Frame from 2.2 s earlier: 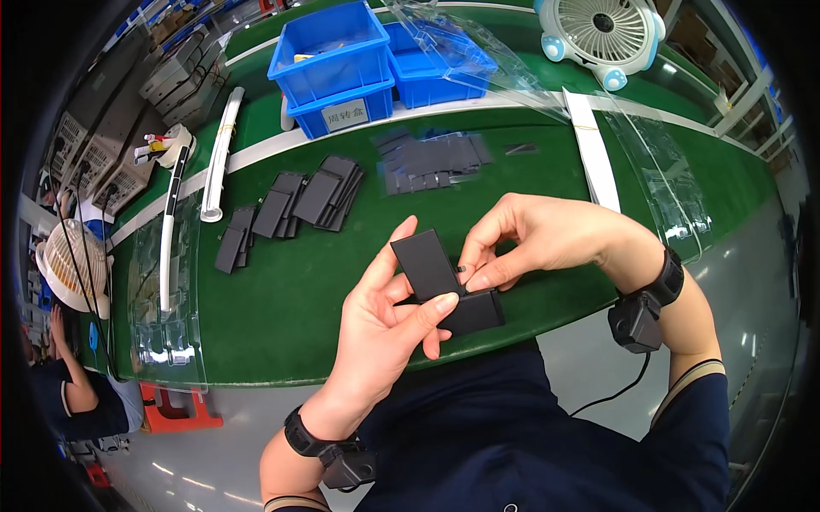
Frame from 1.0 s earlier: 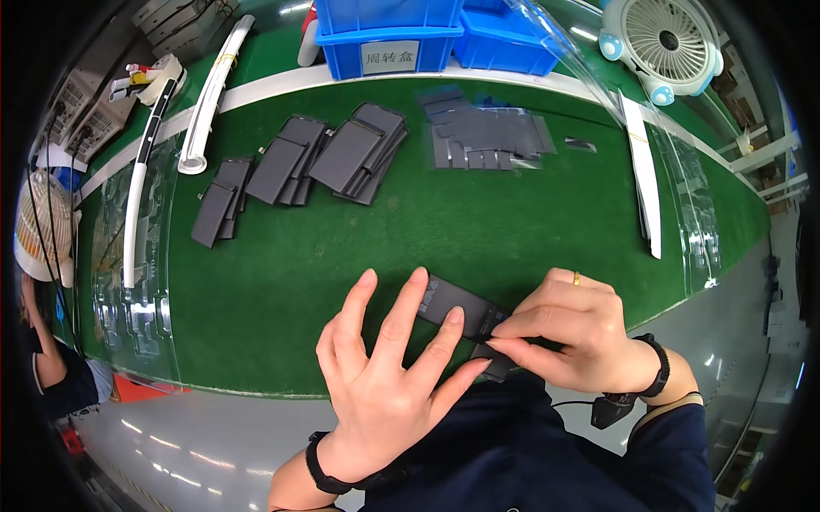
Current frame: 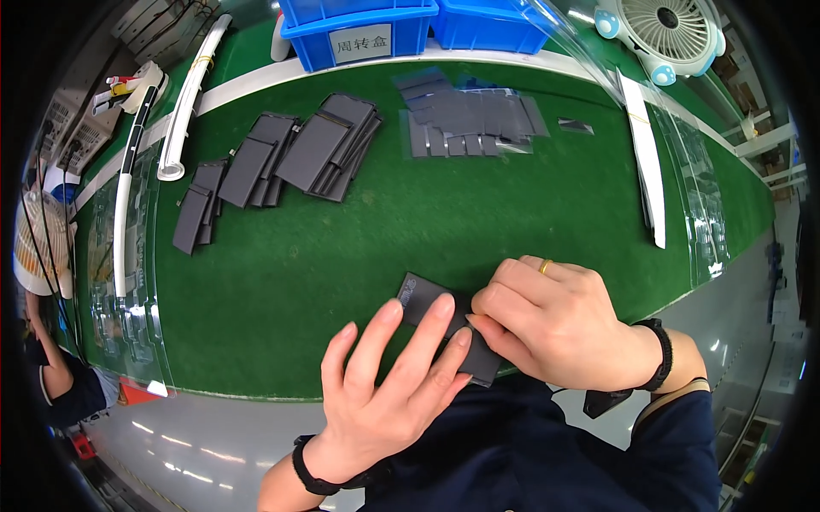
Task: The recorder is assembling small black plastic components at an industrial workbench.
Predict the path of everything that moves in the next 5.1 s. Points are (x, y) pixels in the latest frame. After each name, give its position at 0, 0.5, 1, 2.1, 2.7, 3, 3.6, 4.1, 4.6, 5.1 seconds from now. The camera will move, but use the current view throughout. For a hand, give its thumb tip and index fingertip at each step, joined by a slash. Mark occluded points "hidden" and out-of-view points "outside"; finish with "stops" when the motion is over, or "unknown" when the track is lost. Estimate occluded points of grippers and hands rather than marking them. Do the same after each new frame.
black L-shaped battery pack: (459, 323) (475, 330) (480, 322) (487, 318) (479, 327) stops
left hand: (453, 370)/(452, 337) (444, 342)/(444, 309) (462, 332)/(461, 326) (466, 313)/(464, 317) (458, 381)/(468, 349) (469, 378)/(474, 340) unknown
right hand: (482, 319)/(501, 314) (508, 317)/(506, 303) (502, 371)/(489, 335) (491, 375)/(493, 336) (512, 327)/(497, 294) (487, 305)/(483, 293) (490, 308)/(492, 304) (489, 298)/(494, 292) (502, 345)/(484, 320) (502, 304)/(486, 279)

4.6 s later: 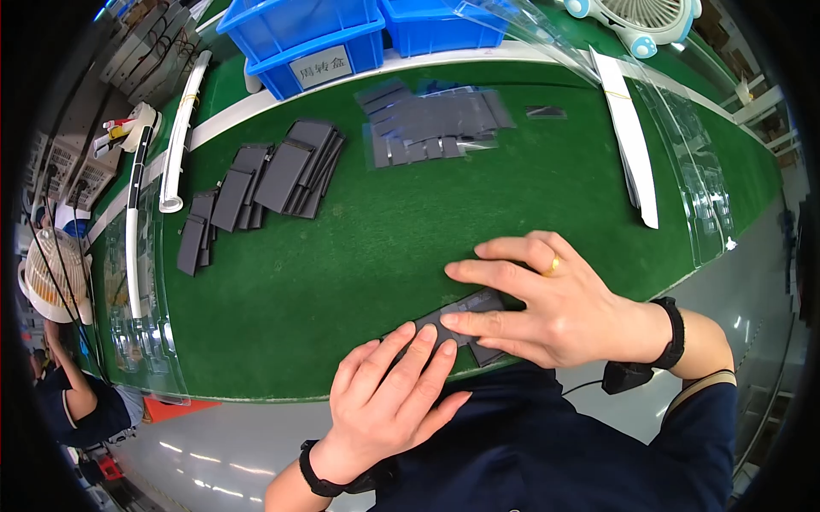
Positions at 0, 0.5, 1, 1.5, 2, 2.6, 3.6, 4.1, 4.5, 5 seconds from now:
black L-shaped battery pack: (459, 325) (453, 327) (442, 335) (367, 156) (386, 167) (383, 170) (390, 268) (349, 210) (354, 205) (438, 302)
left hand: (460, 390)/(443, 347) (412, 367)/(427, 335) (423, 352)/(417, 333) (304, 169)/(338, 151) (360, 200)/(361, 175) (361, 207)/(362, 180) (361, 301)/(367, 164) (324, 205)/(324, 193) (351, 209)/(344, 183) (375, 253)/(389, 251)
right hand: (484, 343)/(459, 320) (479, 302)/(459, 279) (451, 328)/(446, 312) (389, 167)/(382, 106) (401, 161)/(401, 121) (403, 165)/(405, 118) (391, 240)/(345, 169) (399, 234)/(373, 191) (399, 226)/(371, 181) (459, 289)/(431, 266)

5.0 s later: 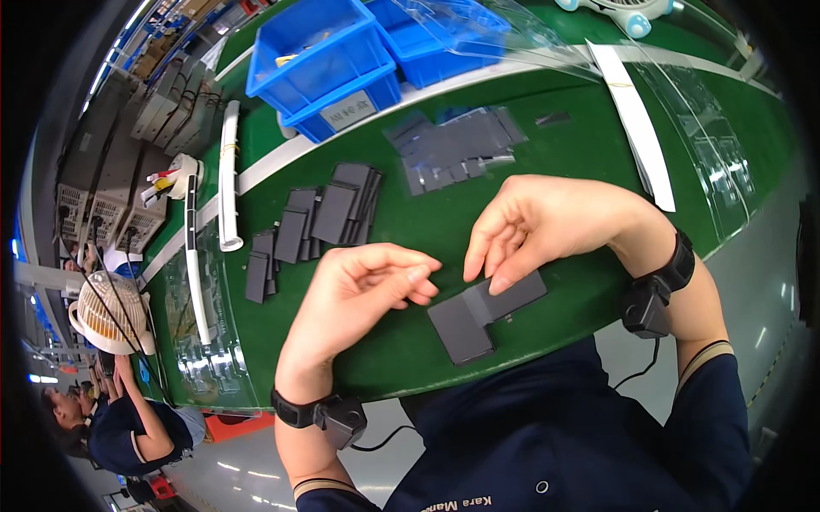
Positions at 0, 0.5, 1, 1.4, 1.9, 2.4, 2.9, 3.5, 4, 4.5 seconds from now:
left hand: (423, 272)/(434, 268) (460, 318)/(457, 304) (455, 307)/(452, 306) (453, 309)/(451, 300) (460, 304)/(449, 308) (455, 314)/(451, 300) (459, 310)/(452, 309) (469, 324)/(469, 317) (475, 360)/(480, 353) (469, 341)/(465, 335)
right hand: (496, 294)/(471, 277) (528, 357)/(504, 335) (524, 382)/(489, 350) (521, 382)/(489, 351) (518, 382)/(487, 352) (517, 382)/(493, 332) (520, 388)/(488, 342) stops

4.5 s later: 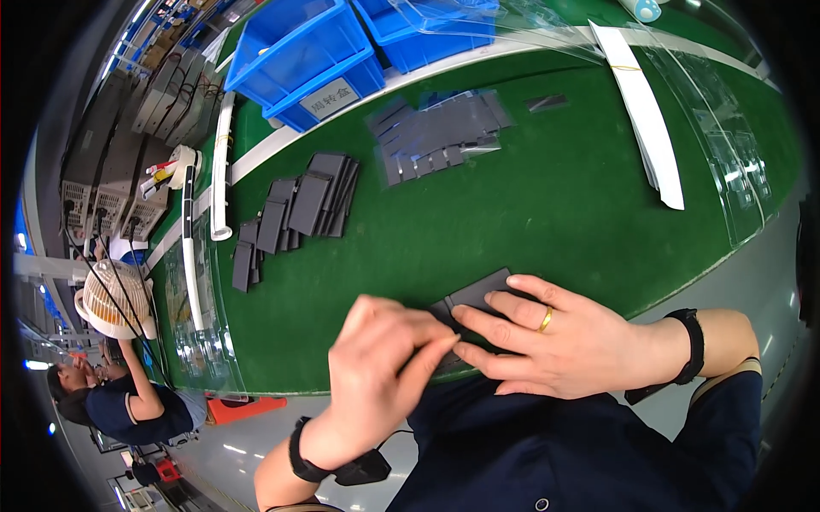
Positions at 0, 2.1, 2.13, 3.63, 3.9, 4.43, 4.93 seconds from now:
left hand: (445, 338)/(439, 332) (445, 312)/(436, 309) (447, 320)/(439, 315) (444, 306)/(438, 306) (444, 305)/(440, 305) (441, 304)/(439, 299) (418, 318)/(405, 286)
right hand: (499, 387)/(472, 346) (506, 369)/(470, 349) (507, 366)/(471, 348) (508, 369)/(467, 348) (511, 361)/(467, 347) (511, 364)/(468, 347) (503, 371)/(471, 347)

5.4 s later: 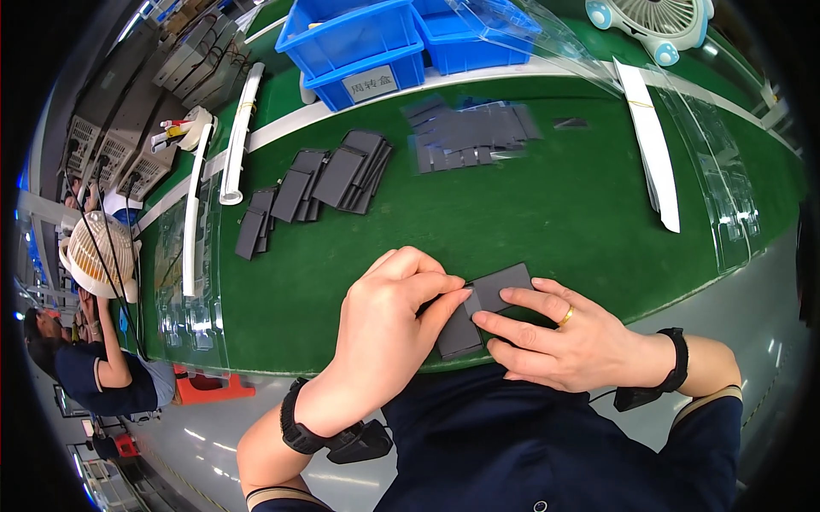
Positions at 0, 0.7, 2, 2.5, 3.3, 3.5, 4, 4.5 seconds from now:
left hand: (454, 295)/(453, 279) (457, 291)/(450, 291) (432, 292)/(439, 267) (442, 356)/(473, 322) (456, 353)/(446, 283) (445, 316)/(439, 274) (456, 289)/(452, 286) (460, 286)/(452, 287)
right hand: (509, 367)/(500, 344) (514, 369)/(499, 354) (509, 364)/(503, 337) (514, 361)/(507, 339) (515, 303)/(509, 277) (503, 325)/(495, 290) (501, 367)/(483, 316) (498, 367)/(486, 315)

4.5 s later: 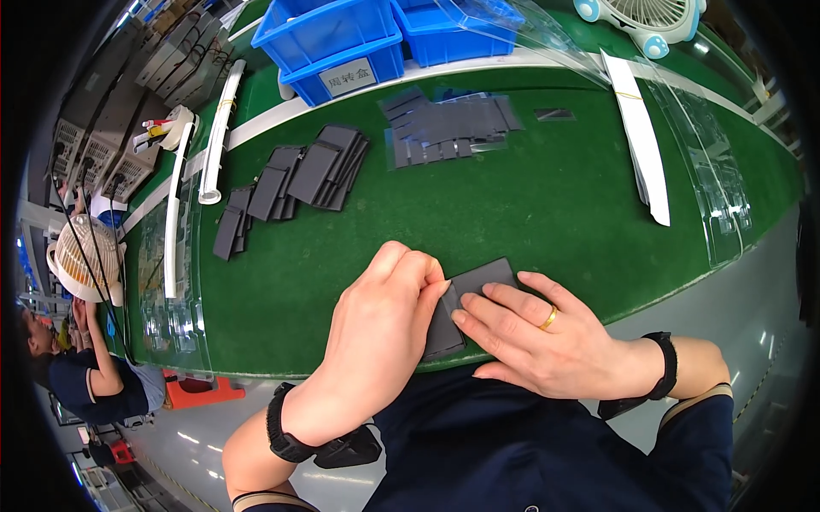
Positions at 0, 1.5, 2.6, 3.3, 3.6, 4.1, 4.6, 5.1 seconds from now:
left hand: (439, 285)/(430, 286) (443, 362)/(427, 285) (441, 313)/(430, 284) (438, 337)/(449, 322) (440, 318)/(442, 307) (440, 304)/(437, 300) (439, 302)/(436, 297) (444, 310)/(439, 306)
right hand: (481, 367)/(467, 314) (498, 288)/(483, 254) (483, 365)/(467, 308) (475, 357)/(459, 300) (492, 371)/(472, 315) (497, 379)/(464, 331) (492, 379)/(464, 319) (488, 376)/(464, 314)

